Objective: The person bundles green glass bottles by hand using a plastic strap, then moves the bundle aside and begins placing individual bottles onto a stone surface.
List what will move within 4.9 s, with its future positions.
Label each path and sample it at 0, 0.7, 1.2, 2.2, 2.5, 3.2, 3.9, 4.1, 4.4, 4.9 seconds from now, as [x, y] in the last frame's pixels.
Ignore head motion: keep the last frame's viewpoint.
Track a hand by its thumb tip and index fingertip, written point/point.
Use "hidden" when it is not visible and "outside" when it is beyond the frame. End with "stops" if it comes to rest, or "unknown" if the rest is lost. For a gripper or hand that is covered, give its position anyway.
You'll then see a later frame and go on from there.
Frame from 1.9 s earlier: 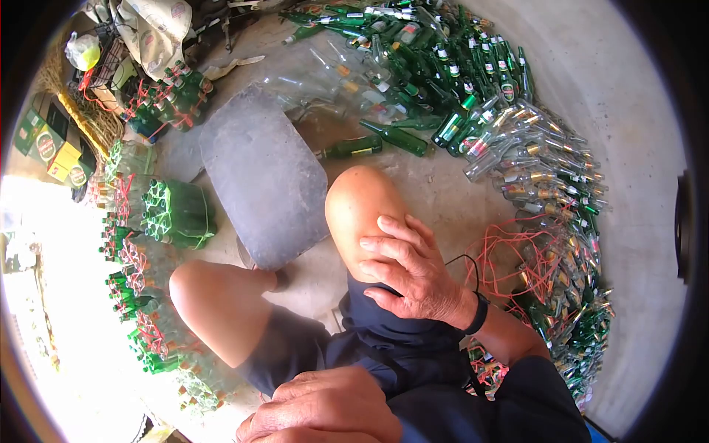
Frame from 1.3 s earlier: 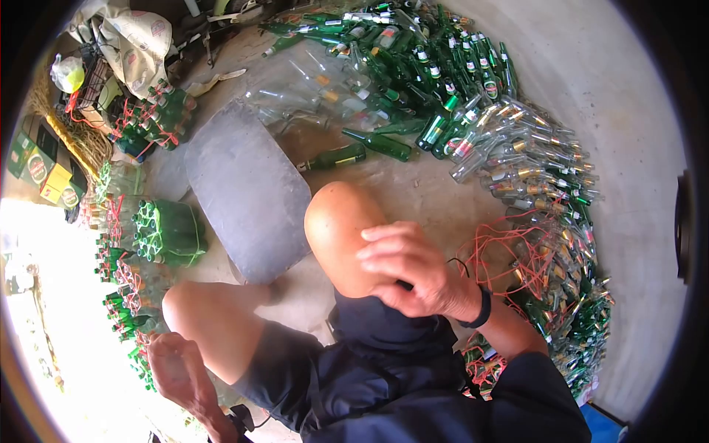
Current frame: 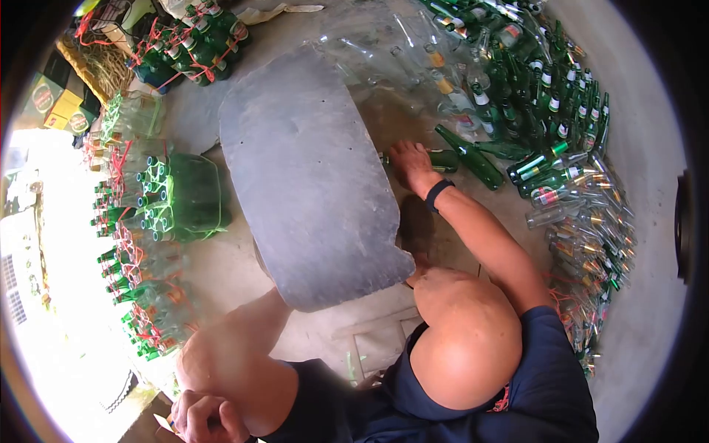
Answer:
green glass bottle with white neck label: [434, 162] [445, 167] [460, 181] [235, 186] [224, 175] [220, 177] [225, 167] stops
left hand: [219, 386]/[214, 389] [224, 399]/[218, 400] [230, 401]/[220, 405] [257, 415]/[243, 424] [254, 421]/[239, 428] [257, 423]/[241, 429] [248, 413]/[238, 417] [244, 411]/[235, 413] [236, 409]/[228, 411] [231, 405]/[222, 406]
right hand: [400, 167]/[392, 155] [409, 182]/[403, 173] [456, 178]/[462, 163] [219, 180]/[221, 150] [210, 173]/[214, 145] [203, 175]/[212, 150] [227, 175]/[229, 132] [282, 147]/[281, 118] [413, 106]/[414, 96] [491, 166]/[488, 157]

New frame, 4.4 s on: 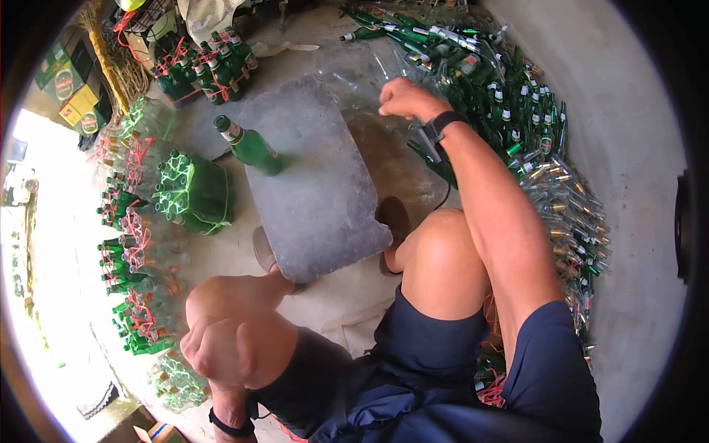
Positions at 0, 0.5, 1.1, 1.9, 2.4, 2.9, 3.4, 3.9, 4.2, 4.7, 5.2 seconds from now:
plain green glass bottle: [468, 152] [468, 152] [468, 152] [473, 153] [470, 147] [478, 152] [416, 129] [297, 135] [287, 137] stops
left hand: [239, 324]/[231, 327] [233, 323]/[223, 327] [230, 292]/[226, 295] [238, 278]/[233, 284] [228, 295]/[223, 302] [226, 316]/[219, 322] [235, 321]/[225, 327] [239, 327]/[226, 332] stops
right hand: [383, 112]/[384, 107] [452, 166]/[449, 161] [448, 164]/[444, 154] [450, 159]/[445, 152] [463, 153]/[464, 144] [487, 150]/[493, 140] [436, 114]/[437, 99] [294, 114]/[297, 99] [278, 120]/[281, 106] [266, 120]/[271, 103] [266, 115]/[267, 101]

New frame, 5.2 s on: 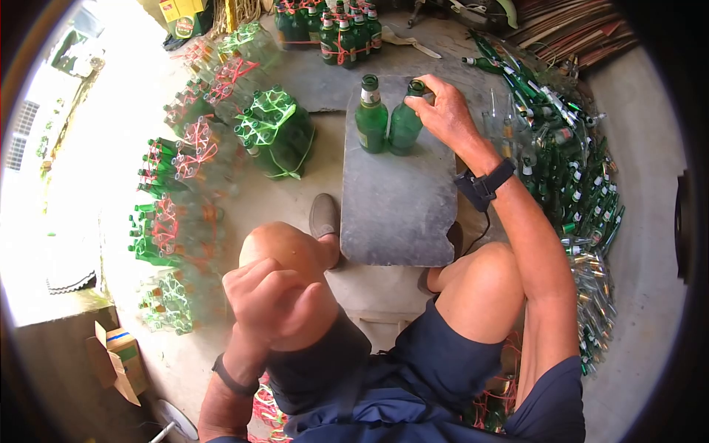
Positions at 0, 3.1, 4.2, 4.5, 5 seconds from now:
dark green glass bottle: hidden [516, 227] [431, 163] [436, 144] [441, 131]
right hand: [408, 98]/[412, 86] [511, 231]/[517, 223] [436, 159]/[445, 141] [441, 135]/[450, 124] [443, 122]/[453, 114]

